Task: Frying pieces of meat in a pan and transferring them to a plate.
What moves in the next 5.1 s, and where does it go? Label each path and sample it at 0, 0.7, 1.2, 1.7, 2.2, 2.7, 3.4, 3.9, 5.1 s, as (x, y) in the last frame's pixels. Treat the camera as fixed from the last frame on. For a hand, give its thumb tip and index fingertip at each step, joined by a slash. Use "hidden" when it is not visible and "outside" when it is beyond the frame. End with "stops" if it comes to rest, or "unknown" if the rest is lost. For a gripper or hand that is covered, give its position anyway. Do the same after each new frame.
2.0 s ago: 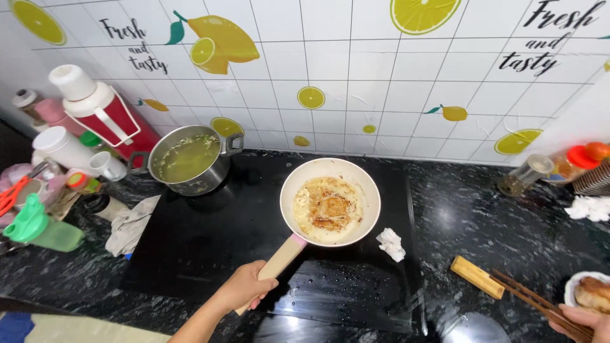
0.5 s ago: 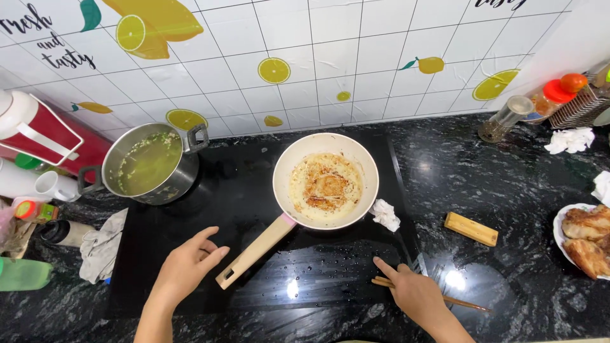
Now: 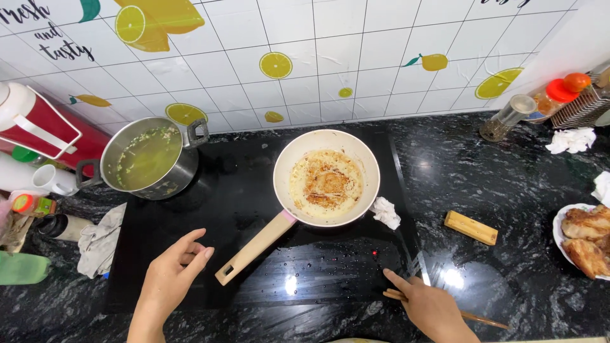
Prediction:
pair of brown wooden chopsticks: (445, 310) (547, 304) outside (523, 251) (510, 233) (554, 220) (554, 220) (554, 220) hidden
plate of fried pork pieces: (586, 241) (586, 241) (586, 241) (586, 241) (586, 241) (586, 241) (565, 244) (584, 254) outside
left hand: (209, 252)/(202, 231) (210, 254)/(203, 234) (275, 295)/(282, 271) unknown
right hand: (402, 299)/(386, 268) (462, 277)/(449, 246) outside (481, 264)/(478, 250) (469, 256)/(464, 233) (506, 268)/(501, 240) (597, 274)/(592, 267) (607, 292)/(603, 283) outside

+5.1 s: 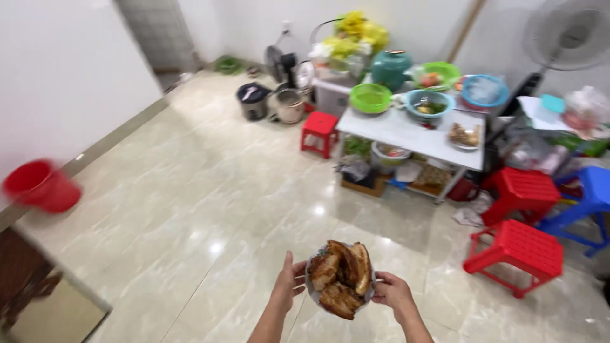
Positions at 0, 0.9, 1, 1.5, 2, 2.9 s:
plate of fried pork pieces: (340, 277) (423, 253) (410, 250) (366, 252) (359, 241) (414, 221)
left hand: (288, 255)/(309, 264) (391, 216)/(400, 232) (377, 220)/(386, 235) (324, 243)/(339, 256) (318, 238)/(338, 247) (383, 198)/(390, 211)
right hand: (375, 284)/(371, 277) (448, 276)/(445, 271) (436, 271)/(434, 266) (392, 253)/(389, 248) (382, 241)/(378, 237) (435, 239)/(435, 234)

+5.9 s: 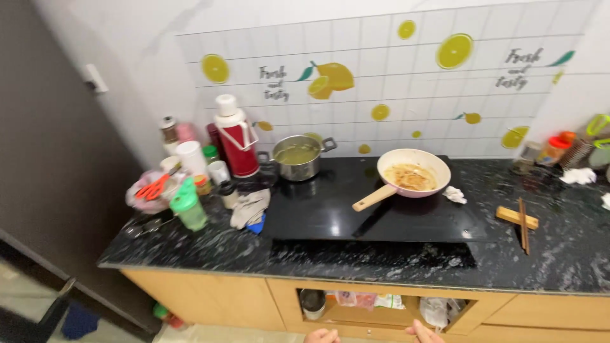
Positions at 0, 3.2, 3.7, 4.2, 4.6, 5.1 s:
pair of brown wooden chopsticks: (523, 226) (439, 150) (431, 144) (446, 114) (433, 130) (434, 129)
right hand: (414, 321)/(409, 327) (450, 193)/(438, 196) (441, 197)/(439, 191) (447, 144)/(443, 148) (439, 162)/(436, 165) (444, 162)/(439, 160)

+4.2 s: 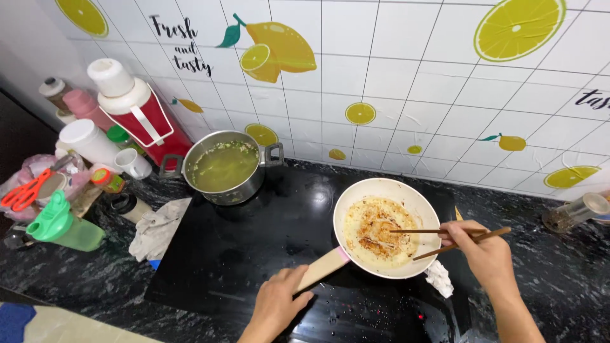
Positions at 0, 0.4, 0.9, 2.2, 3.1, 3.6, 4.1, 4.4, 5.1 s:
pair of brown wooden chopsticks: (450, 238) (423, 255) (425, 253) (400, 230) (425, 228) (438, 222) (411, 234) (419, 237) (426, 244)
right hand: (448, 229)/(441, 230) (426, 252)/(421, 251) (436, 250)/(430, 243) (399, 237)/(394, 228) (426, 234)/(420, 228) (436, 230)/(431, 222) (419, 239)/(415, 231) (422, 239)/(417, 229) (437, 243)/(432, 238)

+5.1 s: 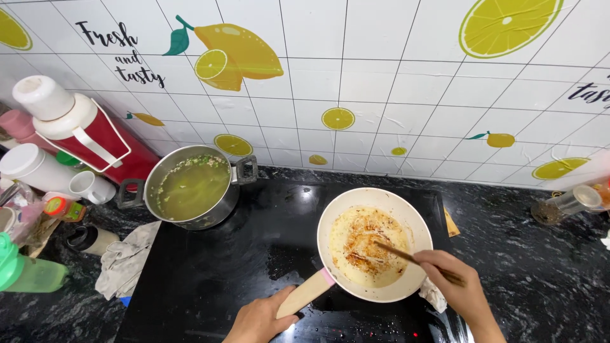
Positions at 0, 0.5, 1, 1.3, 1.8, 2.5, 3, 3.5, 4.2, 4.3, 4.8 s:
pair of brown wooden chopsticks: (419, 262) (437, 263) (427, 269) (424, 269) (428, 263) (414, 241) (386, 256) (382, 241) (379, 226) (394, 227) (419, 240)
right hand: (431, 261)/(425, 255) (452, 261)/(445, 256) (440, 268)/(432, 262) (437, 266)/(431, 259) (435, 263)/(430, 257) (415, 252)/(409, 243) (395, 253)/(389, 246) (385, 251)/(379, 244) (378, 239)/(373, 233) (389, 233)/(383, 226) (425, 240)/(421, 233)

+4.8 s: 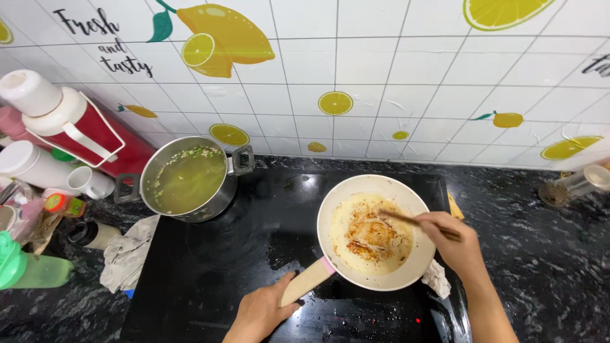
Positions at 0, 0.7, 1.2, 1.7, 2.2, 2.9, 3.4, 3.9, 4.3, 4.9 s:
pair of brown wooden chopsticks: (421, 224) (448, 247) (453, 238) (442, 246) (445, 250) (450, 235) (449, 241) (451, 240) (443, 240) (459, 245)
right hand: (427, 224)/(423, 218) (463, 235)/(456, 232) (455, 235)/(447, 233) (451, 239)/(444, 238) (454, 237)/(448, 237) (454, 236)/(449, 230) (452, 240)/(449, 235) (451, 242)/(450, 236) (443, 243)/(442, 236) (459, 246)/(458, 236)

